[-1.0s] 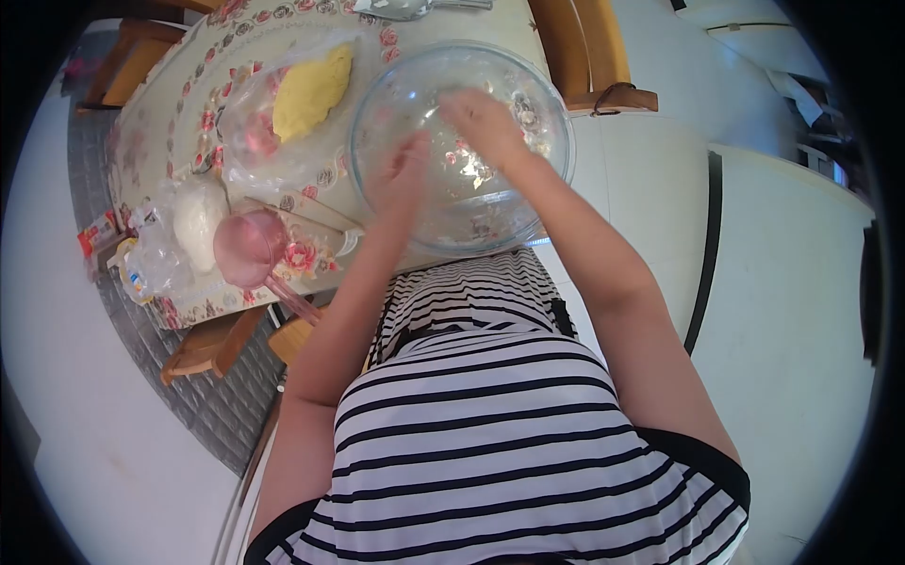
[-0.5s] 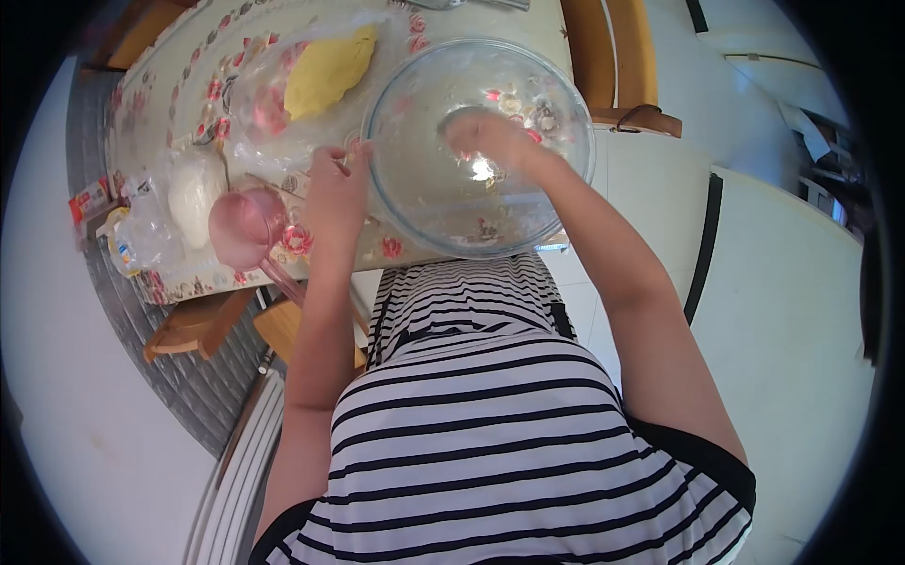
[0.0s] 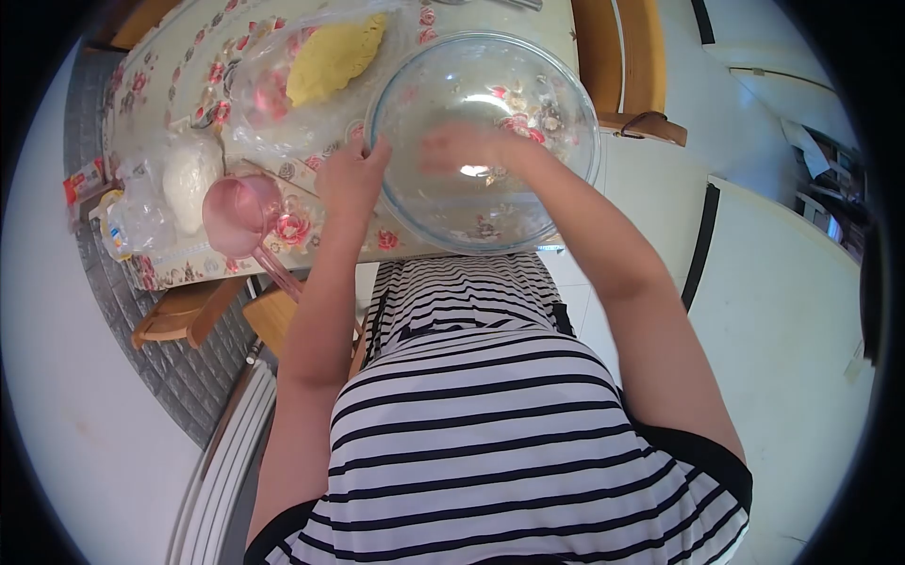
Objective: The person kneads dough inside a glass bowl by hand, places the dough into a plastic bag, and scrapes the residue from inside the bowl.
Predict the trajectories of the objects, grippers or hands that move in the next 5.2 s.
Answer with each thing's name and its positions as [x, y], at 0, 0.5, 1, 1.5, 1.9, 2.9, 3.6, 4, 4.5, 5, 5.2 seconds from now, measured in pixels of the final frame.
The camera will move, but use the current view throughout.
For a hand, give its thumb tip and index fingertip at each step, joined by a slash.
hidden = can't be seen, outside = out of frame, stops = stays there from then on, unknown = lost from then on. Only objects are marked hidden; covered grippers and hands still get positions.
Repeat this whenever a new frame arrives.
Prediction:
large clear glass bowl: [482, 143] [497, 148] [503, 157] [507, 164] [507, 164] [517, 170] [500, 165] [477, 159] [466, 156] stops
small yellow dough scrap: hidden hidden [491, 235] [491, 235] [491, 235] [512, 217] [506, 210] hidden hidden hidden hidden
left hand: [386, 140]/[367, 159] [403, 148]/[380, 170] [408, 163]/[386, 184] [411, 168]/[388, 192] [413, 170]/[390, 194] [433, 173]/[410, 200] [414, 170]/[392, 195] [389, 169]/[374, 192] [379, 164]/[368, 184] stops
right hand: [428, 159]/[435, 165] [464, 69]/[443, 77] [497, 92]/[482, 86] [533, 91]/[525, 82] [515, 152]/[498, 145] [510, 218]/[512, 204] [506, 205]/[502, 198] [374, 93]/[374, 90] [333, 46]/[329, 47] [332, 42]/[331, 40] [458, 108]/[455, 107]

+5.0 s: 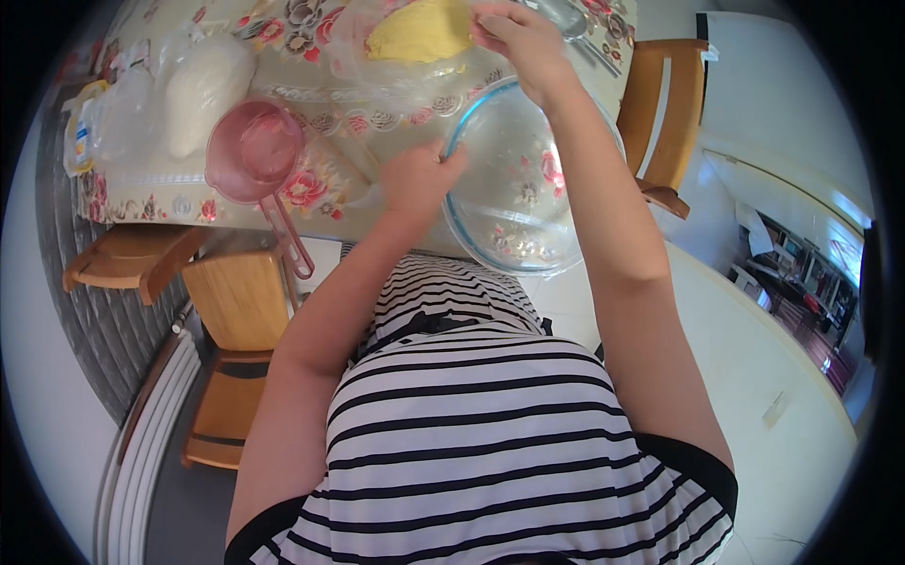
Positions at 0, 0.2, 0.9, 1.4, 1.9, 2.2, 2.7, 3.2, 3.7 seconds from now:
left hand: [464, 150]/[440, 167] [465, 149]/[437, 166] [465, 147]/[438, 165] [461, 147]/[438, 164] [464, 150]/[437, 164] [464, 149]/[436, 164] [463, 149]/[438, 168] [413, 122]/[388, 136] [395, 90]/[393, 96]
right hand: [481, 21]/[474, 18] [544, 133]/[535, 130] [546, 172]/[543, 169] [515, 223]/[512, 219] [479, 216]/[481, 206] [536, 178]/[533, 176] [524, 228]/[519, 224] [476, 67]/[479, 61] outside

